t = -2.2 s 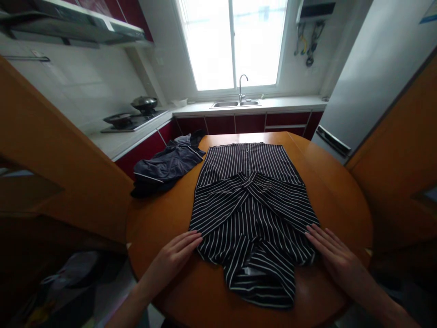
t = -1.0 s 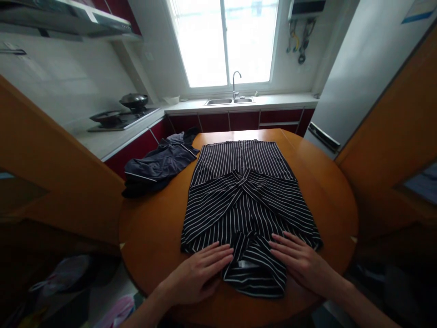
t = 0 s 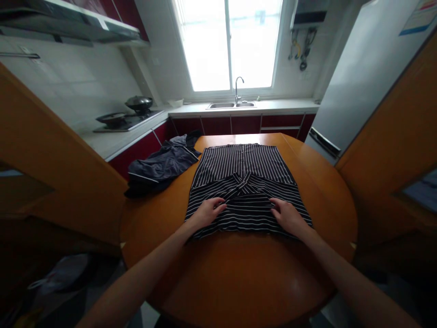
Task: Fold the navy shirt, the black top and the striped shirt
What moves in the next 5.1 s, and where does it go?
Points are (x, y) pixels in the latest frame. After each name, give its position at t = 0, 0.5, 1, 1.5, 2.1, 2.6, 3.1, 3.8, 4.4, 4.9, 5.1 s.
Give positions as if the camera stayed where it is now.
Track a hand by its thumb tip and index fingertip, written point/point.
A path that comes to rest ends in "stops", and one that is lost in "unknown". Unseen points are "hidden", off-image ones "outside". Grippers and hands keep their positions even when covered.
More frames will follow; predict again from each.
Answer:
black and white striped shirt: (244, 187) (245, 188) (244, 188) (246, 188) (245, 187) (245, 187) (244, 189) (243, 195) stops
left hand: (226, 206)/(225, 205) (188, 246)/(191, 237) (187, 243)/(186, 244) (196, 232)/(198, 231) (231, 210)/(234, 210) (229, 209)/(231, 210) (227, 211)/(229, 212) (222, 259)/(223, 264) (225, 274)/(224, 274) (267, 240)/(267, 238) (269, 230)/(265, 235)
right hand: (273, 208)/(268, 200) (310, 241)/(308, 233) (314, 226)/(315, 233) (311, 220)/(309, 221) (268, 213)/(262, 207) (269, 214)/(272, 210) (272, 216)/(270, 212) (289, 254)/(286, 259) (272, 236)/(271, 243) (272, 239)/(271, 237) (280, 255)/(281, 248)

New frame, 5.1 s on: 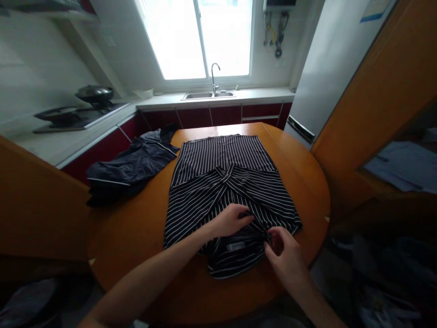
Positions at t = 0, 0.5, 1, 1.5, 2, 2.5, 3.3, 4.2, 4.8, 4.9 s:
left hand: (254, 219)/(251, 224) (254, 210)/(247, 213) (257, 255)/(255, 240) (247, 257)/(246, 267) (235, 261)/(234, 253) (230, 249)/(231, 255) (210, 263)/(224, 243) (211, 271)/(217, 277) (212, 270)/(212, 278) (211, 269)/(212, 278)
right hand: (265, 240)/(266, 233) (270, 232)/(275, 248) (266, 243)/(267, 236) (268, 237)/(269, 225) (269, 240)/(270, 224) (275, 248)/(267, 237) (276, 250)/(262, 247) (281, 263)/(272, 264) (279, 256)/(269, 250) (279, 252)/(268, 246)

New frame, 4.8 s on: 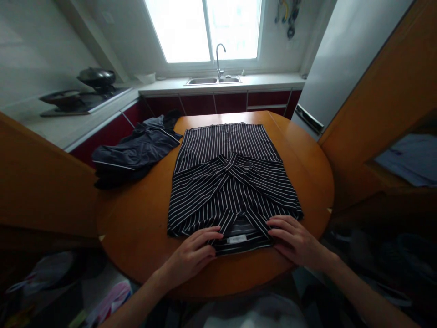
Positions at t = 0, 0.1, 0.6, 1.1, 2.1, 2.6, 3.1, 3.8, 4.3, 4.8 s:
black and white striped shirt: (230, 179) (230, 179) (230, 180) (230, 169) stops
left hand: (212, 251)/(212, 259) (211, 251)/(212, 259) (204, 247)/(222, 232) (215, 198)/(214, 198) (180, 219)/(179, 224) (182, 221)/(179, 228) (222, 194)/(228, 181) (227, 210)/(229, 190) (237, 216)/(236, 194) (240, 231)/(246, 206)
right hand: (278, 242)/(269, 237) (278, 239)/(267, 233) (275, 236)/(261, 229) (261, 190)/(257, 190) (294, 202)/(292, 206) (293, 201)/(293, 206) (255, 188)/(250, 175) (249, 204)/(252, 186) (253, 202)/(253, 186) (259, 198)/(256, 184)

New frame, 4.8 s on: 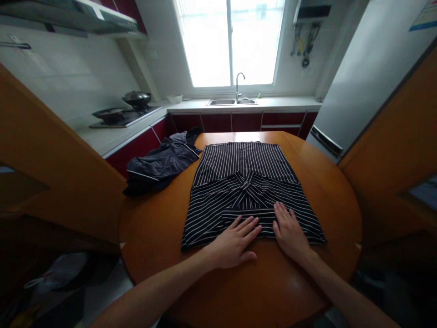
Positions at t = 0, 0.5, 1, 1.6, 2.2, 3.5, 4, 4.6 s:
left hand: (257, 257)/(264, 229) (227, 215)/(232, 209) (224, 214)/(227, 219) (247, 232)/(249, 211) (248, 237)/(248, 213) (248, 237)/(246, 212) (254, 243)/(254, 214) (233, 266)/(241, 238)
right hand: (276, 221)/(273, 205) (272, 223)/(265, 207) (273, 223)/(266, 210) (276, 220)/(268, 209) (266, 225)/(268, 209) (278, 216)/(278, 220) (266, 225)/(259, 207) (276, 248)/(274, 222)

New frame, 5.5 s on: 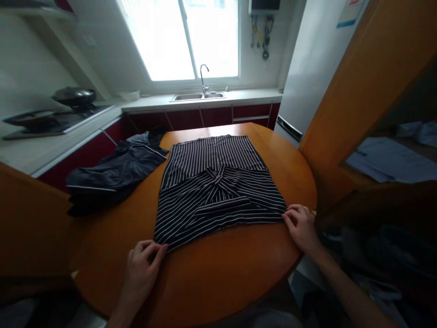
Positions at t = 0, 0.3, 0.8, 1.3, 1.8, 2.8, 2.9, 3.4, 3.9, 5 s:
black and white striped shirt: (216, 181) (217, 181) (218, 182) (218, 182) (218, 184) (217, 203) (217, 200) (217, 185) stops
left hand: (167, 246)/(162, 253) (167, 246)/(160, 249) (191, 254)/(194, 228) (152, 260)/(178, 241) (159, 251)/(177, 240) (138, 272)/(147, 269) (143, 246)/(145, 244) (170, 184)/(169, 186) stops
right hand: (285, 214)/(286, 219) (287, 213)/(287, 213) (262, 226)/(255, 208) (288, 217)/(270, 210) (285, 216)/(271, 215) (303, 226)/(293, 224) (293, 211)/(287, 211) (252, 167)/(254, 168) stops

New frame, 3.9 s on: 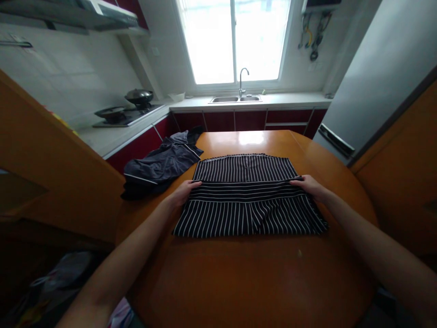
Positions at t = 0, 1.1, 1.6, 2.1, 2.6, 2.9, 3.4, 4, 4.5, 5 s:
left hand: (204, 184)/(204, 186) (206, 185)/(202, 187) (233, 187)/(234, 175) (212, 188)/(210, 180) (182, 230)/(178, 222) (179, 232)/(179, 230) (212, 228)/(215, 211) (244, 231)/(244, 224) (246, 230)/(247, 229) (200, 225)/(201, 211)
right hand: (288, 183)/(290, 184) (288, 183)/(291, 185) (262, 186)/(262, 176) (282, 184)/(284, 176) (328, 227)/(330, 225) (324, 226)/(324, 229) (295, 223)/(287, 209) (263, 252)/(253, 233) (262, 247)/(252, 231) (307, 225)/(303, 212)

